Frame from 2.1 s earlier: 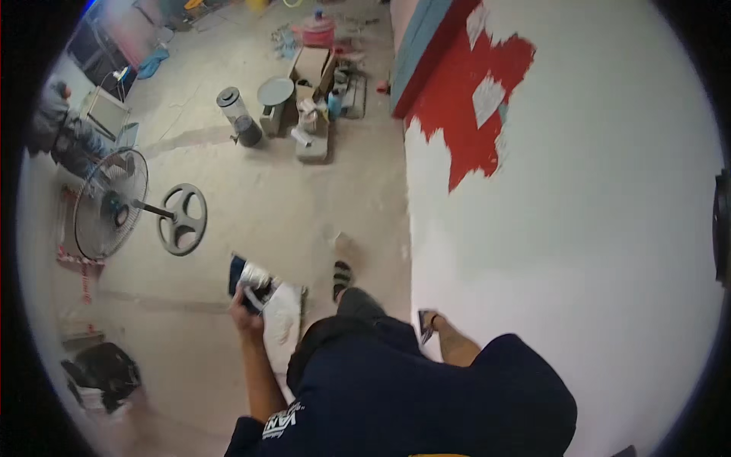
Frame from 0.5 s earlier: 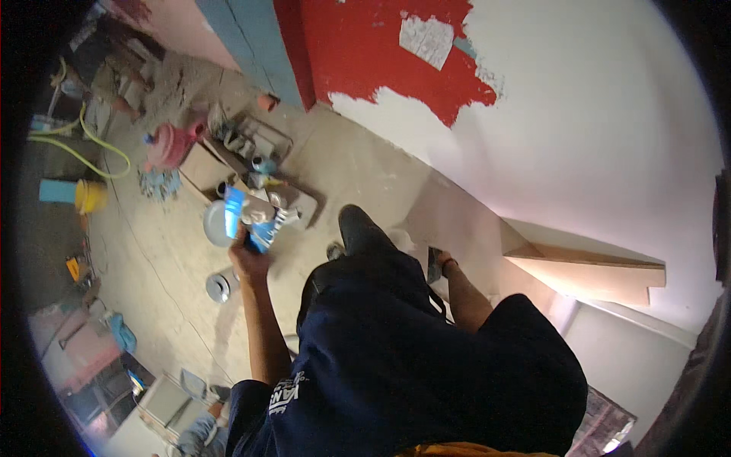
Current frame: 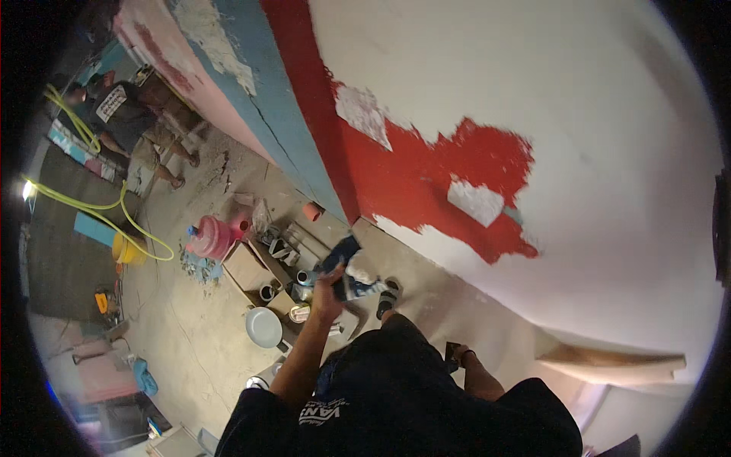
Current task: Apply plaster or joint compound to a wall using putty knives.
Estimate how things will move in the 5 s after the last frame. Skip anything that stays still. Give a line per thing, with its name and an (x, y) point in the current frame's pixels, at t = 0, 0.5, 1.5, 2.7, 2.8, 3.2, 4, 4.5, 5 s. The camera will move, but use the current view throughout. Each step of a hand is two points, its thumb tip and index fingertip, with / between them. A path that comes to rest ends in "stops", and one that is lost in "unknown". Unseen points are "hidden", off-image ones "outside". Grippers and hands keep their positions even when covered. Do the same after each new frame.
blue steel putty scraper: (347, 270) (415, 222) (417, 237) (441, 247) (428, 232) (383, 205) (374, 201) (388, 206) (394, 210)
dark steel putty scraper: (452, 355) (484, 311) (419, 246) (471, 280) (478, 291) (482, 263) (528, 256) (496, 246) (514, 249)
left hand: (342, 271)/(346, 262) (400, 223)/(402, 221) (430, 228)/(427, 232) (438, 232)/(445, 236) (425, 215)/(432, 220) (386, 185)/(392, 191) (380, 184)/(386, 193) (392, 190)/(397, 197) (401, 193)/(404, 203)
right hand: (452, 352)/(452, 353) (488, 301)/(482, 296) (422, 273)/(421, 248) (474, 286)/(491, 273) (476, 297)/(493, 287) (488, 272)/(486, 269) (520, 260)/(530, 261) (493, 249)/(502, 251) (509, 252)/(517, 253)

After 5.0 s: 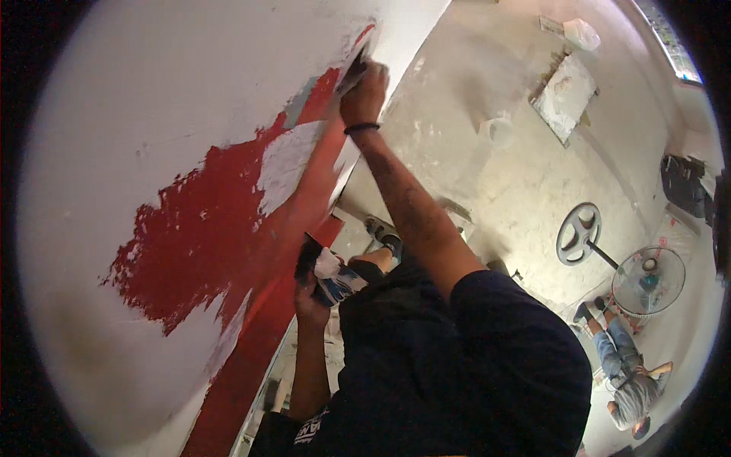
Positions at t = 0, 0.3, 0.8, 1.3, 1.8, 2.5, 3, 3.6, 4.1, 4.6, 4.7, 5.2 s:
blue steel putty scraper: (329, 272) (325, 259) (320, 279) (326, 251) (335, 271) (337, 260) (326, 253) (342, 230) (371, 199) (346, 244) (350, 251) (341, 257)
dark steel putty scraper: (355, 71) (371, 108) (350, 65) (395, 230) (388, 297) (375, 28) (345, 152) (385, 255) (409, 248) (424, 117) (401, 93) (349, 71)
left hand: (306, 270)/(316, 256) (304, 262)/(312, 247) (304, 281)/(312, 264) (304, 255)/(313, 242) (315, 265)/(323, 259) (310, 257)/(325, 248) (292, 255)/(304, 236) (328, 230)/(334, 225) (372, 187)/(372, 190) (337, 245)/(338, 228) (342, 251)/(338, 232) (327, 252)/(331, 240)
right hand: (361, 80)/(362, 65) (373, 111)/(374, 98) (362, 76)/(361, 52) (407, 255)/(416, 208) (395, 298)/(378, 303) (382, 40)/(393, 15) (346, 169)/(349, 119) (419, 258)/(371, 251) (421, 255)/(390, 235) (438, 132)/(434, 109) (411, 97)/(414, 78) (340, 84)/(357, 68)

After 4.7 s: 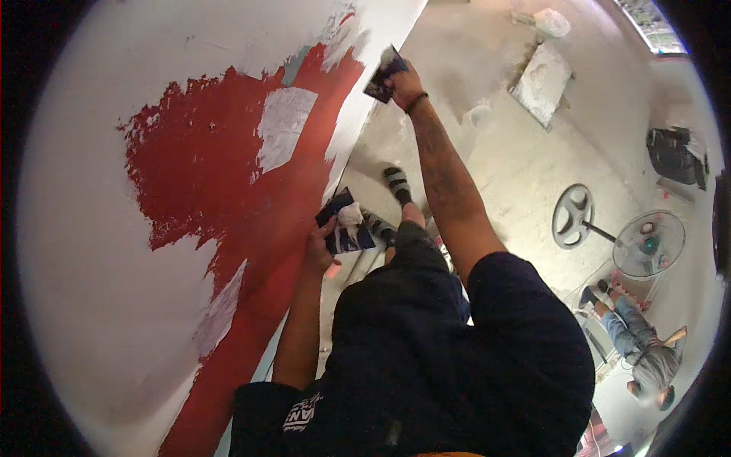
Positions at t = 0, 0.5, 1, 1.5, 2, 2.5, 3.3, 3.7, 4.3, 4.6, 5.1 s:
blue steel putty scraper: (345, 223) (336, 230) (339, 230) (333, 237) (336, 227) (326, 217) (343, 192) (351, 168) (343, 235) (340, 234) (336, 245)
dark steel putty scraper: (385, 74) (338, 58) (342, 106) (352, 62) (298, 138) (361, 236) (365, 200) (391, 222) (381, 38) (345, 30) (295, 83)
left hand: (337, 222)/(332, 205) (322, 225)/(326, 214) (325, 229)/(328, 221) (321, 234)/(325, 225) (326, 226)/(323, 214) (308, 217)/(310, 207) (329, 181)/(332, 178) (345, 161)/(348, 164) (327, 235)/(334, 229) (324, 234)/(330, 226) (323, 247)/(324, 236)
right hand: (394, 77)/(396, 61) (330, 69)/(345, 55) (342, 106)/(341, 87) (351, 63)/(356, 50) (318, 145)/(313, 105) (372, 249)/(350, 230) (395, 205)/(353, 198) (409, 224)/(375, 206) (381, 42)/(380, 24) (350, 37)/(354, 20) (307, 98)/(306, 71)

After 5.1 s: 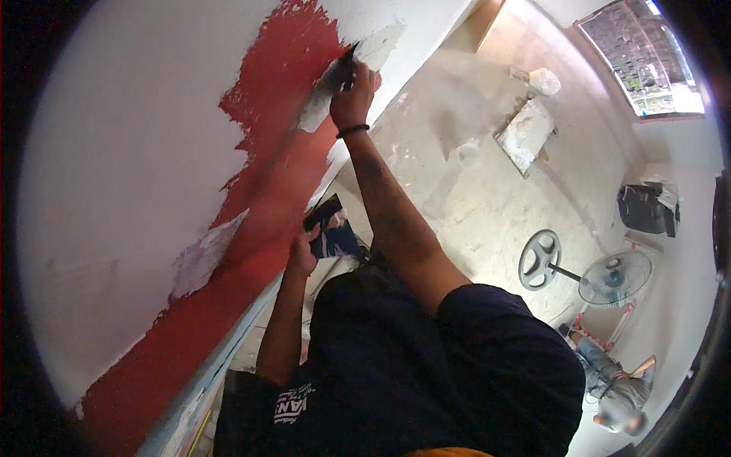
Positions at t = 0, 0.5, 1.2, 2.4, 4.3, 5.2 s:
blue steel putty scraper: (331, 228) (328, 196) (344, 182) (315, 178) (315, 230) (308, 256)
dark steel putty scraper: (344, 69) (414, 161) (398, 101) (370, 160) (420, 89) (356, 59)
left hand: (319, 227)/(321, 219) (310, 197)/(314, 186) (325, 175)/(331, 160) (307, 195)/(299, 173) (299, 237)/(297, 231) (303, 250)/(298, 239)
right hand: (349, 84)/(356, 62) (411, 193)/(409, 167) (391, 107)/(402, 93) (372, 191)/(364, 140) (392, 97)/(391, 86) (349, 73)/(361, 56)

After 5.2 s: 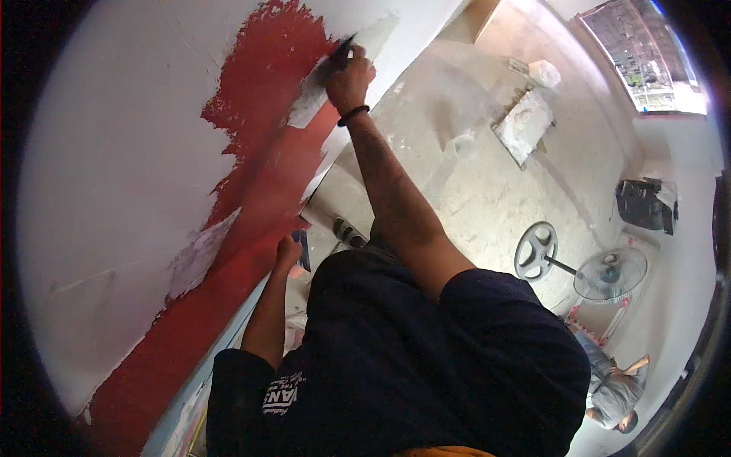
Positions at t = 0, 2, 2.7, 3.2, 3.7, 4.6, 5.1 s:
blue steel putty scraper: (302, 249) (296, 267) (304, 240) (321, 202) (451, 183) (404, 164) (344, 177)
dark steel putty scraper: (342, 54) (368, 68) (347, 43) (415, 153) (486, 227) (446, 186) (429, 159)
left hand: (296, 243)/(291, 232) (294, 261)/(285, 256) (301, 233)/(297, 232) (318, 223)/(312, 201) (445, 174)/(446, 168) (393, 149)/(404, 146) (330, 166)/(332, 160)
right hand: (335, 69)/(347, 50) (373, 63)/(368, 53) (347, 55)/(362, 35) (422, 171)/(416, 157) (465, 240)/(498, 210) (429, 200)/(435, 173) (424, 173)/(430, 142)

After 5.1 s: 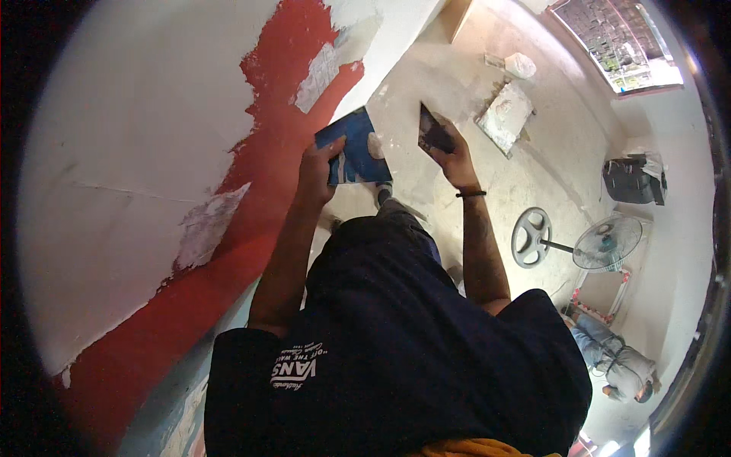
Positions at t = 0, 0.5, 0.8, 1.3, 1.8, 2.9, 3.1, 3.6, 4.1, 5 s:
blue steel putty scraper: (354, 149) (363, 139) (354, 144) (375, 140) (309, 232) (303, 322) (299, 312) (285, 322) (288, 317) (330, 149)
dark steel putty scraper: (433, 130) (392, 134) (389, 151) (418, 141) (396, 52) (341, 28) (318, 49) (383, 30) (363, 25) (385, 132)
left hand: (341, 137)/(341, 132) (358, 129)/(357, 132) (360, 132)/(358, 136) (373, 132)/(369, 134) (311, 217)/(302, 217) (300, 317)/(298, 319) (297, 307)/(297, 310) (283, 319)/(279, 320) (288, 310)/(285, 313) (315, 153)/(311, 145)
right hand: (429, 143)/(433, 114) (409, 141)/(385, 130) (404, 160)/(384, 145) (436, 157)/(422, 138) (400, 62)/(396, 52) (332, 41)/(344, 32) (324, 61)/(330, 49) (382, 30)/(386, 22) (365, 36)/(372, 19) (391, 161)/(388, 112)

